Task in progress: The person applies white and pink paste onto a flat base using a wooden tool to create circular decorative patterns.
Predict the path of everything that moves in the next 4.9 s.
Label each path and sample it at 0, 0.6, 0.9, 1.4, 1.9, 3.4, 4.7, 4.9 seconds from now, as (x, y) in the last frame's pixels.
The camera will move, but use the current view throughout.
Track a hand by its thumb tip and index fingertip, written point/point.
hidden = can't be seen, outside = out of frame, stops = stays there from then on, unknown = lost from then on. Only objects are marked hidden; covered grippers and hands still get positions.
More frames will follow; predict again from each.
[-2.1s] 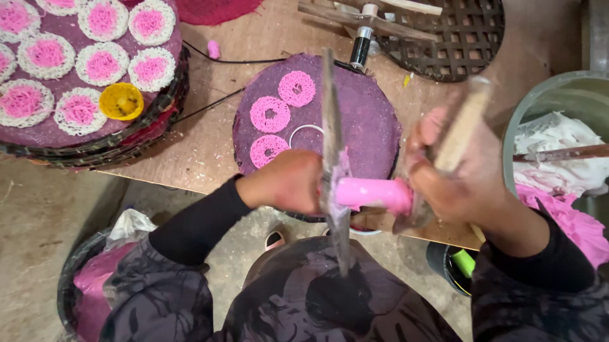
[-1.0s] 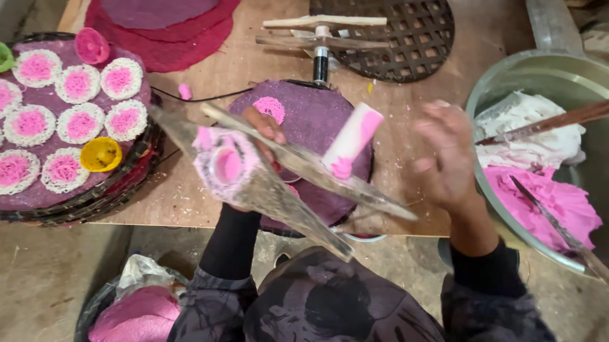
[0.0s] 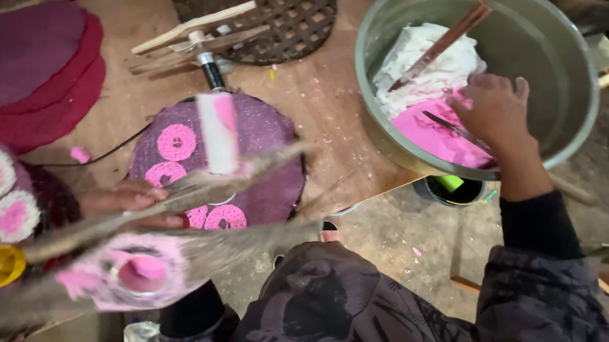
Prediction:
wooden-handled press barrel with red tube: (141, 271) (215, 238) (245, 227) (273, 193) (289, 148) (259, 129) (187, 180) (215, 200)
wooden-handled white plunger: (217, 181) (222, 160) (235, 155) (235, 144) (228, 109) (204, 108) (346, 150) (299, 146)
thin wooden spatula for pink paste: (471, 138) (524, 142) (494, 148) (493, 147) (353, 183) (336, 164) (469, 120) (469, 120)
left hand: (143, 233)/(145, 197) (190, 216)/(188, 188) (237, 193)/(212, 174) (273, 158)/(248, 147) (289, 129)/(277, 127) (237, 96)/(210, 104) (221, 175)/(193, 157) (244, 200)/(222, 181)
right hand: (448, 105)/(456, 99) (493, 140)/(489, 139) (456, 149)/(448, 146) (501, 150)/(498, 142) (369, 179)/(351, 152) (348, 171)/(345, 164) (353, 140)/(321, 150) (293, 171)/(288, 114)

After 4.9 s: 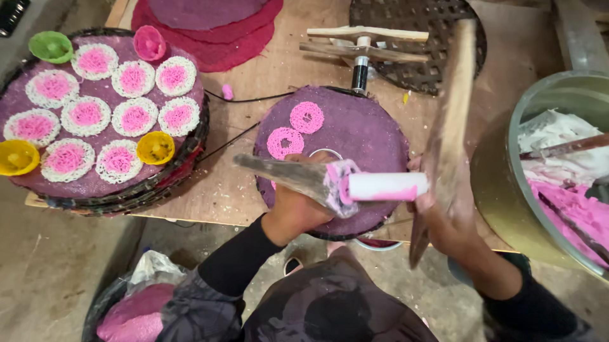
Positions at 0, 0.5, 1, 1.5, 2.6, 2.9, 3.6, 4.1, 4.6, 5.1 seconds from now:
wooden-handled press barrel with red tube: (328, 187) (312, 179) (295, 155) (282, 178) (288, 173) (277, 177) (301, 159) (236, 159) (232, 164) (306, 170)
wooden-handled white plunger: (438, 181) (372, 162) (333, 143) (302, 161) (300, 158) (283, 165) (329, 151) (238, 137) (234, 144) (326, 189)
thin white ring mold: (325, 165) (325, 165) (325, 165) (325, 165) (325, 165) (325, 165) (325, 165) (287, 170) (304, 137) (324, 138)
left hand: (353, 200)/(345, 175) (338, 211)/(333, 176) (307, 172)/(299, 143) (174, 124)/(210, 137) (204, 125)/(216, 147) (184, 134)/(196, 153) (241, 152)/(263, 108) (267, 156)/(254, 139) (262, 159)/(249, 142) (323, 182)/(322, 157)
right hand: (425, 198)/(437, 150) (363, 200)/(385, 126) (366, 168)/(350, 165) (342, 160)/(341, 184) (330, 161)/(359, 175) (313, 169)/(339, 185) (353, 160)/(366, 174) (306, 197)/(304, 157) (303, 153)/(319, 109) (365, 61)/(346, 54)

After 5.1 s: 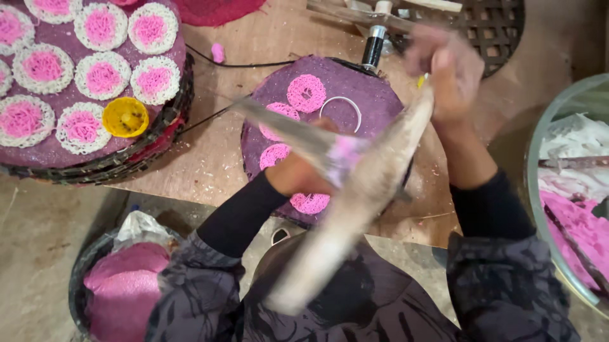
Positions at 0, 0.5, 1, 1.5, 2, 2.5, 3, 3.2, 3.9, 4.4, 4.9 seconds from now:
wooden-handled press barrel with red tube: (335, 159) (358, 180) (367, 192) (378, 189) (379, 182) (385, 170) (299, 179) (272, 190) (270, 198) (293, 198) (281, 192)
wooden-handled white plunger: (366, 190) (438, 183) (506, 206) (463, 139) (378, 107) (375, 103) (304, 86) (273, 99) (290, 113) (322, 121) (317, 106)
thin wooden spatula for pink paste: (586, 254) (586, 254) (586, 254) (586, 254) (586, 254) (586, 254) (586, 254) (586, 254) (586, 254) (586, 254) (569, 263)
round tray with purple cloth and pink rings: (325, 141) (325, 141) (325, 141) (325, 141) (325, 141) (325, 141) (332, 148) (333, 150) (387, 178) (358, 173) (341, 177)
left hand: (353, 174)/(355, 146) (363, 213)/(346, 190) (384, 213)/(385, 184) (410, 192)/(404, 160) (388, 131)/(369, 124) (388, 123)/(363, 116) (266, 143)/(240, 116) (239, 165)/(224, 133) (302, 186)/(298, 154) (286, 168)/(284, 132) (274, 165)/(285, 131)
right hand: (441, 44)/(413, 31) (421, 162)/(437, 145) (549, 194)/(583, 181) (590, 128)/(556, 135) (414, 185)/(413, 172) (406, 180)/(417, 176) (409, 111)/(411, 108) (406, 116)/(407, 113) (461, 230)/(458, 219) (359, 260)/(348, 254) (585, 261)/outside

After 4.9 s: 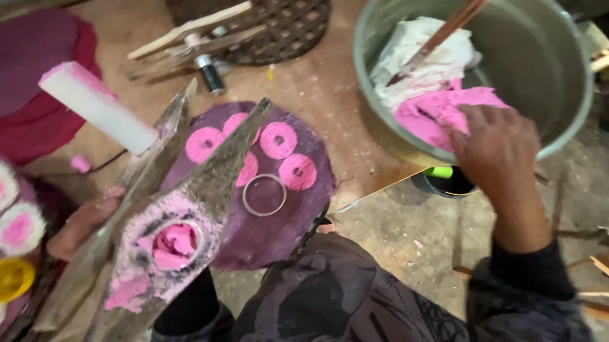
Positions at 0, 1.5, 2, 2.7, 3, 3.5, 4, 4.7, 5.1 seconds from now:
wooden-handled press barrel with red tube: (173, 247) (305, 171) (273, 153) (206, 159) (71, 183) (170, 161) (238, 219) (236, 196) (223, 219)
wooden-handled white plunger: (152, 157) (260, 113) (210, 118) (148, 144) (180, 144) (263, 225) (309, 182) (285, 163) (243, 193)
thin wooden spatula for pink paste: (466, 135) (498, 152) (362, 163) (344, 184) (390, 166) (475, 133) stops
left hand: (149, 230)/(137, 196) (295, 136)/(269, 130) (263, 128)/(248, 126) (210, 140)/(191, 134) (177, 133)/(166, 122) (185, 138)/(180, 127) (267, 230)/(251, 207) (172, 209)/(174, 144) (94, 203)/(135, 200)
right hand: (451, 133)/(465, 118) (520, 159)/(502, 136) (394, 182)/(360, 154) (349, 209)/(339, 192) unknown

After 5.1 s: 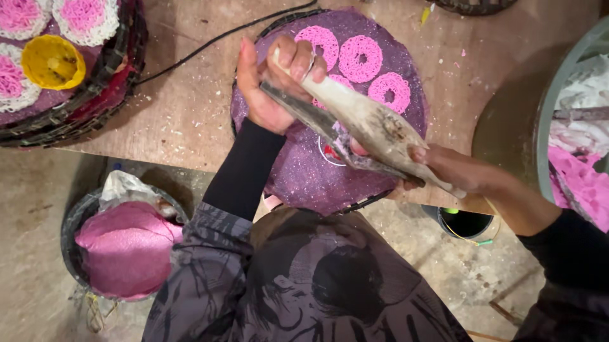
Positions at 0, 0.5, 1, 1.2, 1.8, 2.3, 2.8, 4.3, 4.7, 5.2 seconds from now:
wooden-handled press barrel with red tube: (341, 143) (340, 146) (352, 137) (339, 132) (362, 125) (327, 105) (303, 106) (427, 192) (427, 175) (411, 185)
wooden-handled white plunger: (381, 130) (361, 134) (372, 126) (355, 121) (383, 114) (335, 80) (314, 81) (576, 256) outside (517, 160)
thin white ring mold: (339, 144) (339, 144) (339, 144) (339, 144) (339, 144) (339, 144) (366, 155) hidden hidden (418, 192)
left hand: (240, 40)/(281, 67) (246, 50)/(262, 83) (265, 45)/(275, 78) (243, 38)/(255, 70) (262, 26)/(301, 44) (361, 114)/(350, 73) (341, 112)/(328, 80) (402, 196)/(406, 181) (425, 204)/(432, 178) (469, 208)/(462, 182)
right hand: (416, 150)/(396, 173) (396, 151)/(398, 177) (405, 150)/(419, 164) (384, 145)/(397, 152) (414, 143)/(427, 159) (368, 152)/(378, 121) (373, 181)/(387, 127) (554, 225)/(604, 233) outside (523, 181)/(514, 176)

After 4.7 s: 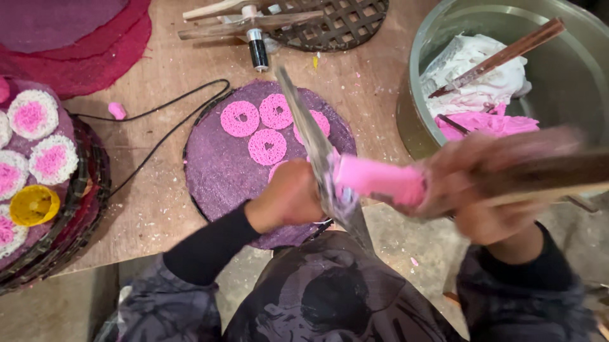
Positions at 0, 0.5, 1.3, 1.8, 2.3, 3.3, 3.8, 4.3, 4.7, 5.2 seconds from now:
wooden-handled press barrel with red tube: (333, 185) (271, 199) (186, 155) (161, 226) (194, 223) (357, 135) (331, 95) (319, 98) (218, 97) (254, 120)
wooden-handled white plunger: (440, 187) (373, 146) (307, 199) (237, 132) (242, 126) (328, 80) (281, 49) (291, 49) (312, 90) (364, 198)
thin wooden spatula for pink paste: (504, 157) (504, 157) (504, 157) (497, 168) (559, 144) (533, 169) (430, 163) (388, 170) (551, 169) (543, 153)
left hand: (342, 210)/(339, 185) (333, 198)/(312, 181) (223, 176)/(214, 167) (161, 155)/(186, 162) (174, 159)/(206, 170) (355, 111)/(331, 91) (308, 78)/(289, 62) (312, 86)/(282, 70) (231, 87)/(223, 68) (263, 105)/(246, 90)
right hand: (478, 176)/(483, 184) (409, 158)/(402, 157) (437, 162)/(428, 152) (496, 168)/(500, 156) (525, 139)/(531, 144) (548, 176)/(548, 160) (435, 180)/(441, 160) (388, 184)/(392, 176) (538, 170)/(548, 176) (392, 158)/(364, 147)

